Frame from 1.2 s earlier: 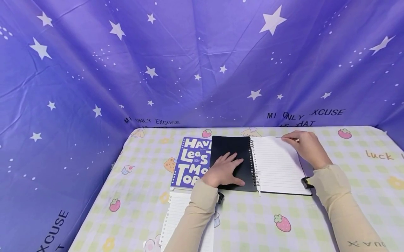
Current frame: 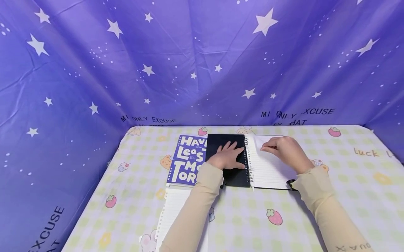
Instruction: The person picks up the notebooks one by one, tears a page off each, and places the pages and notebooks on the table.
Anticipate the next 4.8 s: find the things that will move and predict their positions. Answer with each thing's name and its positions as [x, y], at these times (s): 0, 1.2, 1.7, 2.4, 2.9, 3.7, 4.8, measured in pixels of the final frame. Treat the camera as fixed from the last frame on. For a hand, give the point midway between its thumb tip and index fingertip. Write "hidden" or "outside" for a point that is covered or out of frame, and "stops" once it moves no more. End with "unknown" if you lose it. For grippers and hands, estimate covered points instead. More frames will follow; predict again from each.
white lined notebook page: [268, 162] [267, 161] [267, 161] [266, 161] [264, 162] [263, 167] [259, 177]
right hand: [268, 149] [264, 159] [267, 163] [269, 166] [271, 172] [273, 182] [264, 200]

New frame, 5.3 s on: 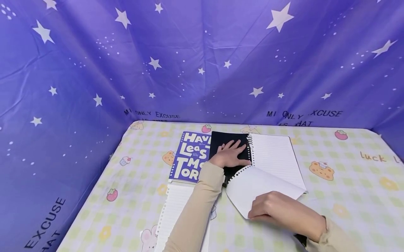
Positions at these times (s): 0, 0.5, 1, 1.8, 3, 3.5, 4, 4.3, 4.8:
black spiral notebook: [252, 158] hidden hidden hidden [254, 161] [256, 162] [259, 164] [259, 165] [263, 165]
white lined notebook page: [261, 190] [261, 197] [260, 199] [260, 213] [255, 226] [255, 224] stops
right hand: [256, 223] [255, 235] [255, 241] outside outside outside outside outside [256, 245]

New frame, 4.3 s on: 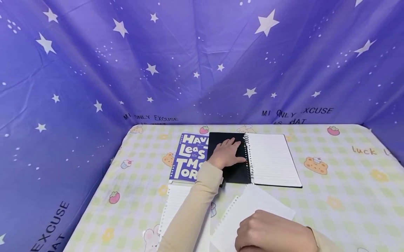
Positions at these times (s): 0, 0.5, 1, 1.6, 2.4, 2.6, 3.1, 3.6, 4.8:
white lined notebook page: [251, 217] [247, 215] [250, 198] [252, 183] [255, 185] [252, 198] [248, 208] [250, 215] [255, 221]
left hand: [248, 150] [240, 155] [238, 162] [231, 169] [233, 163] [233, 164] [236, 173] [238, 185] [236, 187]
right hand: outside [251, 235] [253, 202] [271, 176] [286, 160] [281, 164] [273, 176] [275, 187] [276, 191]

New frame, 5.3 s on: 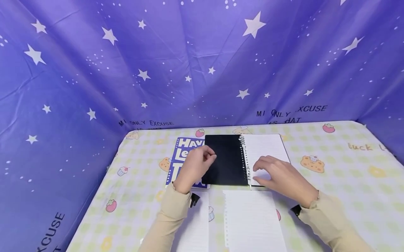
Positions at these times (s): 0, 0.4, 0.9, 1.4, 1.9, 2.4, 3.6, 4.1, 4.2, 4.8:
left hand: [220, 157] [210, 151] [209, 154] [209, 156] [210, 157] [210, 159] [213, 151] [218, 148] [219, 148] [225, 145]
right hand: [260, 176] [243, 173] [237, 181] [239, 182] [238, 179] [238, 179] [235, 177] [233, 172] [233, 172] [233, 167]

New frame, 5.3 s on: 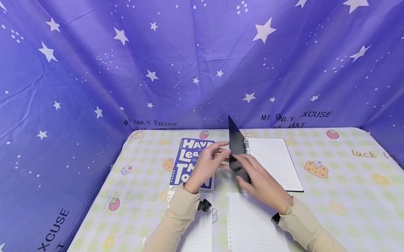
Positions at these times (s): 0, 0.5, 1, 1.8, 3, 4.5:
black spiral notebook: [258, 159] [261, 160] [264, 160] [266, 160] [268, 156] [275, 159]
left hand: [236, 147] [241, 150] [249, 158] [260, 164] [266, 172] [270, 181]
right hand: [240, 167] [245, 161] [248, 159] [259, 153] [282, 149] [301, 157]

